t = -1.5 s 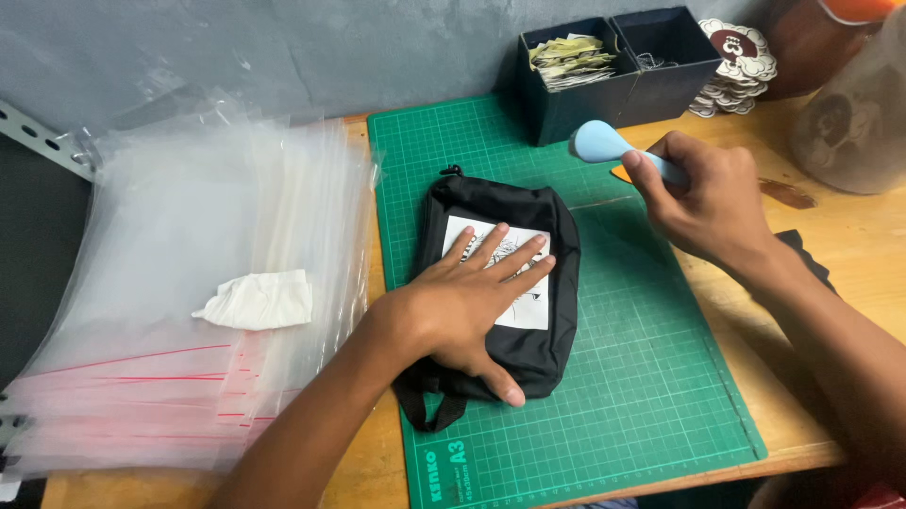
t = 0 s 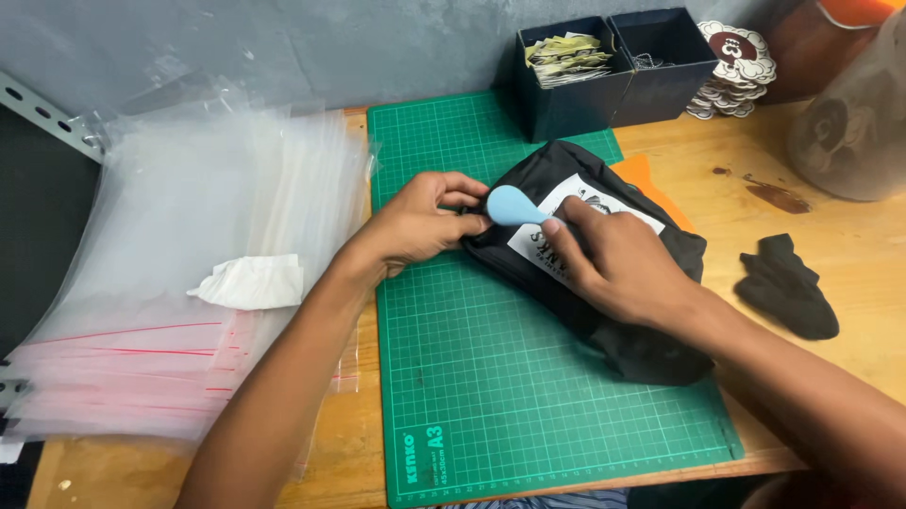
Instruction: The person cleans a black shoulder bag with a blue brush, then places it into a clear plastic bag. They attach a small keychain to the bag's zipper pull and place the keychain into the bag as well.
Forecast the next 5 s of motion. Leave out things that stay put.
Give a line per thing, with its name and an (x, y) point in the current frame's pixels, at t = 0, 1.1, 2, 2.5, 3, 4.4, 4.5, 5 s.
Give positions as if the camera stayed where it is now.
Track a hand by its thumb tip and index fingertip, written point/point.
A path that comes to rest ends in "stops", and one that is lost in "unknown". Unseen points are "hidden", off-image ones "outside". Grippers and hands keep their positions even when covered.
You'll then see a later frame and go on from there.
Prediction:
black shoulder bag with white printed patch: (583, 252) (572, 249) (578, 259) (498, 202) (498, 204) (507, 204) stops
light blue brush: (538, 216) (618, 148) (616, 184) (547, 229) (589, 218) (533, 258) (533, 251) (514, 249)
left hand: (479, 225)/(491, 192) (486, 228)/(477, 166) (493, 207)/(470, 237) (445, 213)/(397, 131) (475, 250)/(445, 180) (510, 287)/(442, 183) (511, 290)/(442, 184) (493, 307)/(446, 193)
right hand: (551, 228)/(563, 242) (622, 158)/(630, 179) (619, 188)/(639, 192) (563, 228)/(604, 254) (593, 217)/(627, 235) (543, 264)/(580, 285) (542, 257)/(562, 266) (519, 256)/(538, 261)

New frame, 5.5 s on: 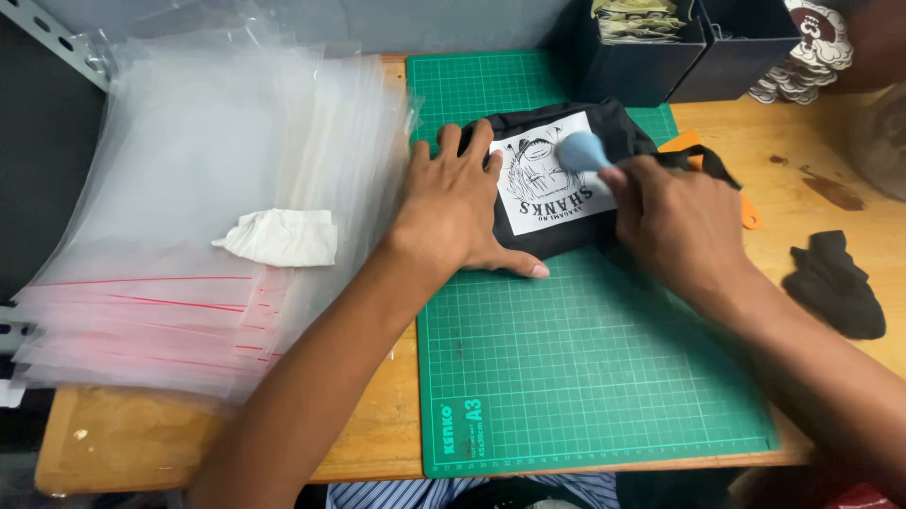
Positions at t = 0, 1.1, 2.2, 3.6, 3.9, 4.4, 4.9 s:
black shoulder bag with white printed patch: (559, 180) (562, 192) (607, 225) (624, 232) (620, 213) (612, 213) (612, 214)
light blue brush: (600, 163) (612, 153) (646, 168) (686, 140) (599, 265) (606, 291) (598, 272)
left hand: (545, 278)/(489, 164) (544, 290)/(536, 175) (572, 131)/(561, 186) (573, 199)/(548, 153) (529, 228)/(525, 171) (508, 233)/(515, 189) (510, 236)/(514, 189)
right hand: (611, 174)/(627, 175) (638, 166)/(614, 143) (676, 186)/(660, 181) (697, 148)/(699, 143) (615, 271)/(600, 268) (620, 296)/(600, 297) (611, 277)/(600, 278)

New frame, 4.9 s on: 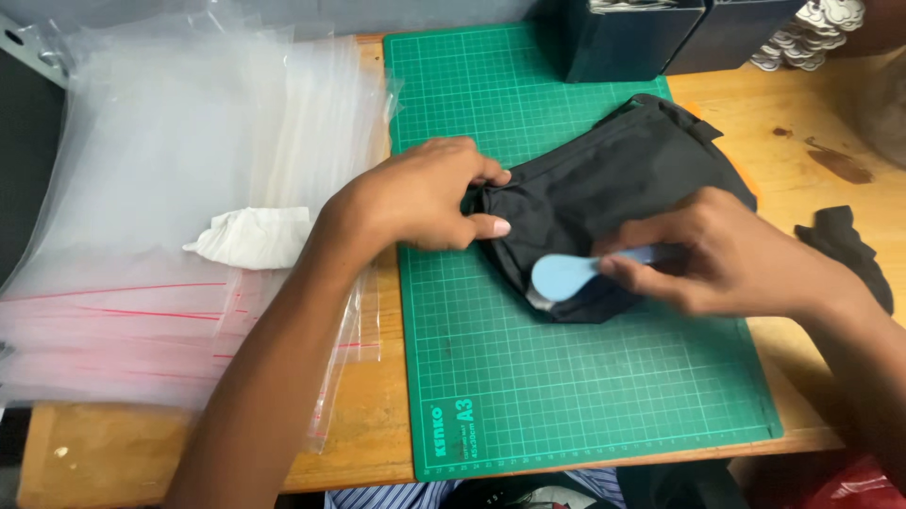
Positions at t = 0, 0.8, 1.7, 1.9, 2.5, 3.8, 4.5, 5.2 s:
black shoulder bag with white printed patch: (609, 202) (595, 206) (596, 209) (597, 208) (597, 208) (550, 134) (577, 103) (695, 111)
light blue brush: (595, 266) (772, 149) (749, 104) (749, 93) (703, 89) (750, 65) (744, 98) (902, 122)
left hand: (500, 230)/(504, 178) (517, 271)/(476, 184) (516, 274)/(479, 184) (517, 274)/(477, 184) (516, 276)/(482, 178) (457, 145)/(439, 93) (428, 121)/(446, 75) (632, 139)/(633, 121)
right hand: (608, 272)/(597, 272) (784, 152)/(777, 160) (738, 110)/(738, 102) (749, 96)/(737, 111) (699, 95)/(702, 87) (750, 96)/(735, 62) (732, 122)/(732, 98) (866, 59)/(865, 31)

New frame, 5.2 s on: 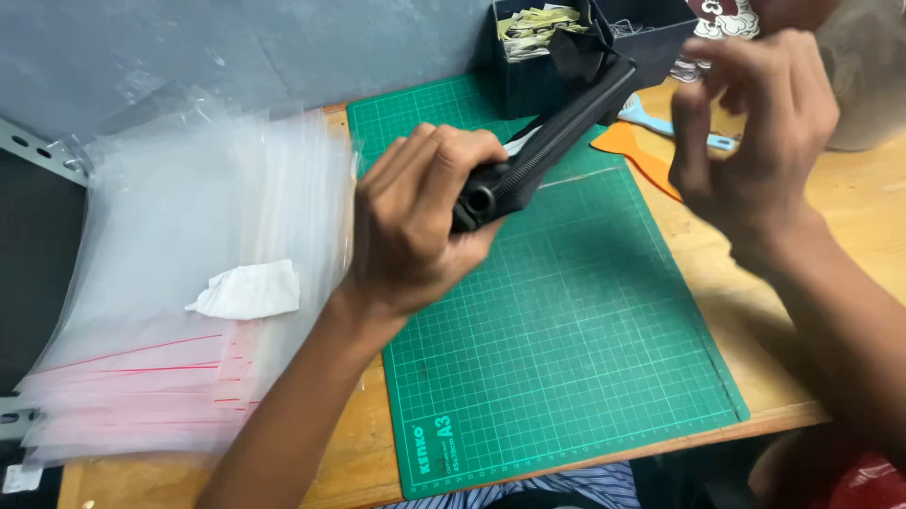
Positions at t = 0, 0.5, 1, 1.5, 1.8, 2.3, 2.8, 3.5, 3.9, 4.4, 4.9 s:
black shoulder bag with white printed patch: (545, 141) (583, 167) (507, 120) (452, 154) (487, 137) (510, 118) (597, 178) (602, 182) (553, 202) (560, 211) (523, 241)
left hand: (509, 168)/(494, 156) (526, 211)/(490, 248) (403, 120)/(381, 113) (501, 153)/(530, 145) (488, 164)/(539, 143) (556, 206)/(553, 167) (528, 294)/(547, 244) (534, 223)/(523, 234) (484, 163)/(494, 158) (553, 235)/(558, 213) (451, 210)/(467, 186)
right hand: (693, 78)/(691, 56) (667, 98)/(631, 69) (645, 119)/(625, 96) (576, 167)/(575, 159) (558, 221)/(563, 217) (574, 192)/(588, 198) (668, 73)/(672, 91) (672, 202)/(692, 138) (541, 275)/(582, 268) (545, 291)/(557, 281) (540, 329)/(532, 298)

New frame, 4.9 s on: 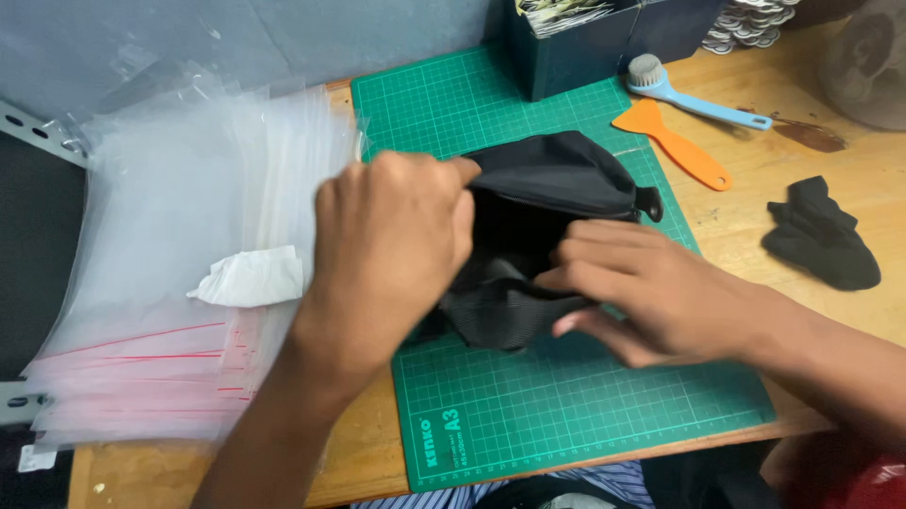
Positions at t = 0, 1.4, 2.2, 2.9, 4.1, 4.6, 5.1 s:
black shoulder bag with white printed patch: (538, 233) (371, 144) (374, 211) stops
black shoulder strap: hidden (741, 153) (614, 182) (569, 145) (487, 89) (473, 168) (498, 141)
left hand: (458, 194)/(475, 168) (334, 135)/(305, 67) (571, 200)/(578, 171) (517, 153)/(498, 140) (175, 168)/(142, 180) (93, 325)/(72, 354) (123, 315)/(74, 368)
right hand: (553, 324)/(545, 291) (860, 26)/(763, 46) (615, 159)/(599, 184) (649, 107)/(620, 135) outside/(870, 18) unknown

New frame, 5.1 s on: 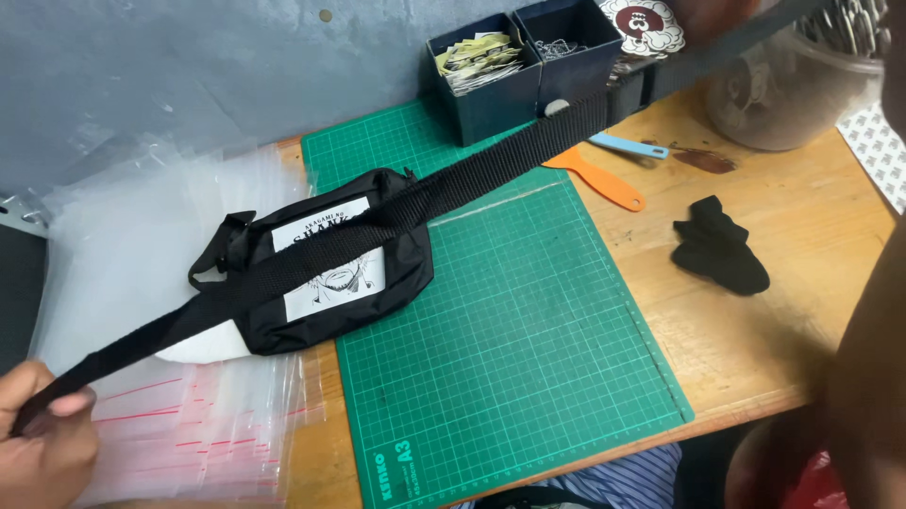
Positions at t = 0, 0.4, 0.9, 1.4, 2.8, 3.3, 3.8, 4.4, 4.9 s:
black shoulder bag with white printed patch: (330, 264) (330, 264) (330, 264) (330, 264) (330, 264) (330, 264) (330, 264) (334, 279) (441, 270)
black shoulder strap: (439, 191) (502, 211) (511, 220) (502, 224) (554, 300) (492, 190) (760, 131) (679, 175) (660, 177)
left hand: (84, 388)/(37, 444) (101, 371)/(125, 364) (494, 251)/(484, 212) (501, 270)/(520, 271) (529, 333)/(513, 319) (390, 215)/(380, 204) (503, 277)/(495, 252) (314, 215)/(309, 229) (465, 237)/(429, 165)

